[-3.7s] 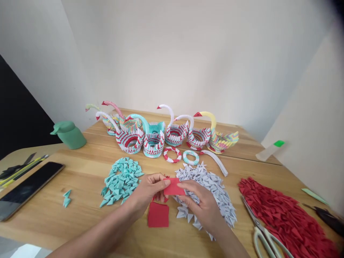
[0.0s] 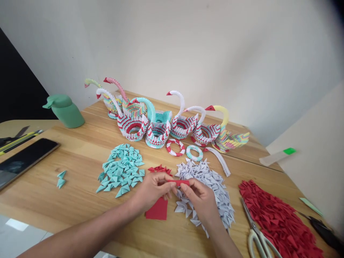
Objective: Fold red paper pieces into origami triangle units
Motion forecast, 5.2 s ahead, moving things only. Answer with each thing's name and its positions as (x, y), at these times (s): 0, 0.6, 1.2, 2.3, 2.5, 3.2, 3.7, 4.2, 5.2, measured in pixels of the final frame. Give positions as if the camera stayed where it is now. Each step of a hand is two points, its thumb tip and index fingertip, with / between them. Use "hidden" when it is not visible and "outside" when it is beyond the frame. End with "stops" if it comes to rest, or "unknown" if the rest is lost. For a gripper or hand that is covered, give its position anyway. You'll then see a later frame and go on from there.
small red paper sheet: (178, 183) (179, 184) (178, 181) (173, 175) (176, 184) (179, 186) stops
left hand: (179, 183)/(175, 188) (178, 185)/(175, 188) (183, 185)/(176, 189) (171, 172)/(166, 181) (174, 179)/(169, 187) (176, 186)/(174, 193) (174, 187)/(175, 191) (173, 192)/(177, 197) (179, 189)/(177, 193)
right hand: (182, 183)/(181, 190) (181, 184)/(182, 192) (181, 186)/(180, 196) (187, 186)/(185, 192) (188, 186)/(184, 177) (184, 188)/(181, 191) (181, 189)/(177, 191) (181, 189)/(179, 191) (184, 187)/(180, 186)

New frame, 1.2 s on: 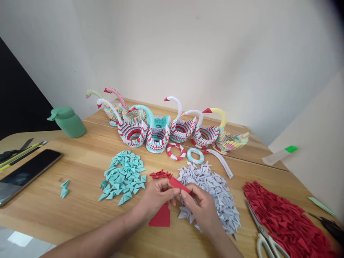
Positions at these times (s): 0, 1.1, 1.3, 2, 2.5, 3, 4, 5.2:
small red paper sheet: (180, 186) (174, 179) (177, 188) (180, 190) (178, 193) stops
left hand: (183, 189)/(178, 194) (172, 176)/(167, 186) (175, 184)/(170, 192) (177, 191)/(175, 197) (175, 192)/(177, 196) (175, 197)/(179, 202) (180, 193)/(179, 197) (180, 198)/(177, 204)
right hand: (182, 190)/(182, 201) (188, 190)/(187, 196) (190, 190)/(185, 181) (185, 192)/(182, 195) (183, 193)/(179, 196) (182, 193)/(180, 196) (185, 191)/(182, 190) (184, 191)/(184, 198)

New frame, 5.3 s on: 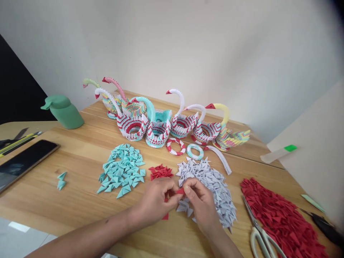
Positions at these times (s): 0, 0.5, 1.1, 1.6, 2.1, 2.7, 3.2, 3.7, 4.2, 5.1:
small red paper sheet: (180, 191) (178, 193) (183, 186) (181, 189) (183, 189) (180, 183) (177, 181) (178, 181) (178, 181) (179, 188)
left hand: (180, 194)/(177, 200) (178, 192)/(172, 203) (177, 187)/(176, 195) (176, 188)/(177, 196) (184, 188)/(180, 191) (179, 181)/(178, 175) (178, 181)/(172, 191) (179, 184)/(179, 194) (181, 186)/(179, 194) (180, 184)/(177, 190)
right hand: (185, 185)/(184, 193) (181, 189)/(183, 196) (188, 185)/(183, 186) (187, 185)/(183, 192) (189, 185)/(184, 188) (188, 188)/(180, 188) (189, 187)/(178, 187) (185, 184)/(187, 190) (186, 182)/(187, 182) (184, 182)/(183, 178)

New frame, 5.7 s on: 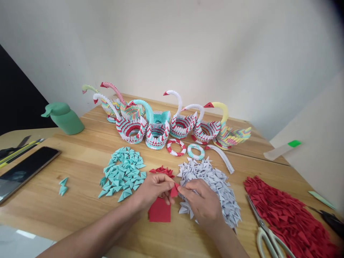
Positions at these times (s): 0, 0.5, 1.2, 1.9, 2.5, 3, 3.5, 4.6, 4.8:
small red paper sheet: (174, 190) (173, 190) (178, 193) (180, 181) (178, 181) (178, 182) (179, 185) (185, 191) (183, 192)
left hand: (177, 182)/(175, 190) (179, 181)/(174, 187) (178, 187)/(176, 192) (179, 185)/(175, 192) (178, 184)/(175, 192) (177, 188)/(176, 195) (176, 189)/(175, 197) (187, 191)/(181, 194) (187, 189)/(180, 194)
right hand: (187, 192)/(175, 190) (186, 190)/(176, 189) (182, 186)/(183, 194) (183, 184)/(185, 194) (184, 185)/(184, 189) (185, 187)/(184, 191) (183, 186)/(187, 191) (185, 183)/(188, 191) (184, 183)/(187, 190)

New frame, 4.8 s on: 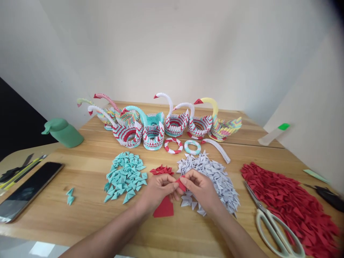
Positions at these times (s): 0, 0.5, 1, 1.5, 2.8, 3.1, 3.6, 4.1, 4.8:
small red paper sheet: (181, 186) (181, 185) (181, 185) (181, 179) (178, 181) (177, 180) (178, 183) (178, 184) (181, 183)
left hand: (183, 183)/(178, 188) (181, 184)/(178, 189) (181, 183)/(179, 190) (177, 177)/(176, 186) (179, 182)/(177, 183) (177, 184)/(178, 184) (180, 185)/(180, 191) (180, 186)/(180, 191) (176, 184)/(175, 191)
right hand: (181, 178)/(185, 184) (181, 179)/(186, 185) (180, 181)/(181, 181) (189, 173)/(184, 180) (183, 179)/(180, 179) (182, 179)/(179, 177) (180, 179)/(180, 185) (181, 181)/(181, 187) (184, 177)/(184, 188)

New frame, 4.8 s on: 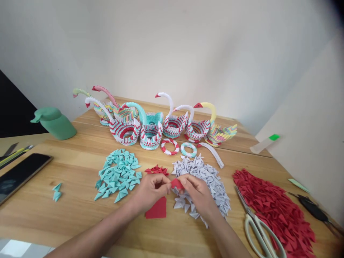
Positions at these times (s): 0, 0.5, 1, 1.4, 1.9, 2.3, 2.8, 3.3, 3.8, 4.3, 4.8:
left hand: (171, 185)/(170, 192) (173, 179)/(170, 185) (174, 180)/(169, 184) (175, 183)/(171, 188) (175, 184)/(172, 190) (175, 187)/(170, 192) (175, 192)/(168, 197) (176, 190)/(173, 195) (176, 188)/(172, 194) (174, 181)/(170, 186) (173, 180)/(168, 184)
right hand: (181, 178)/(179, 189) (176, 183)/(176, 194) stops

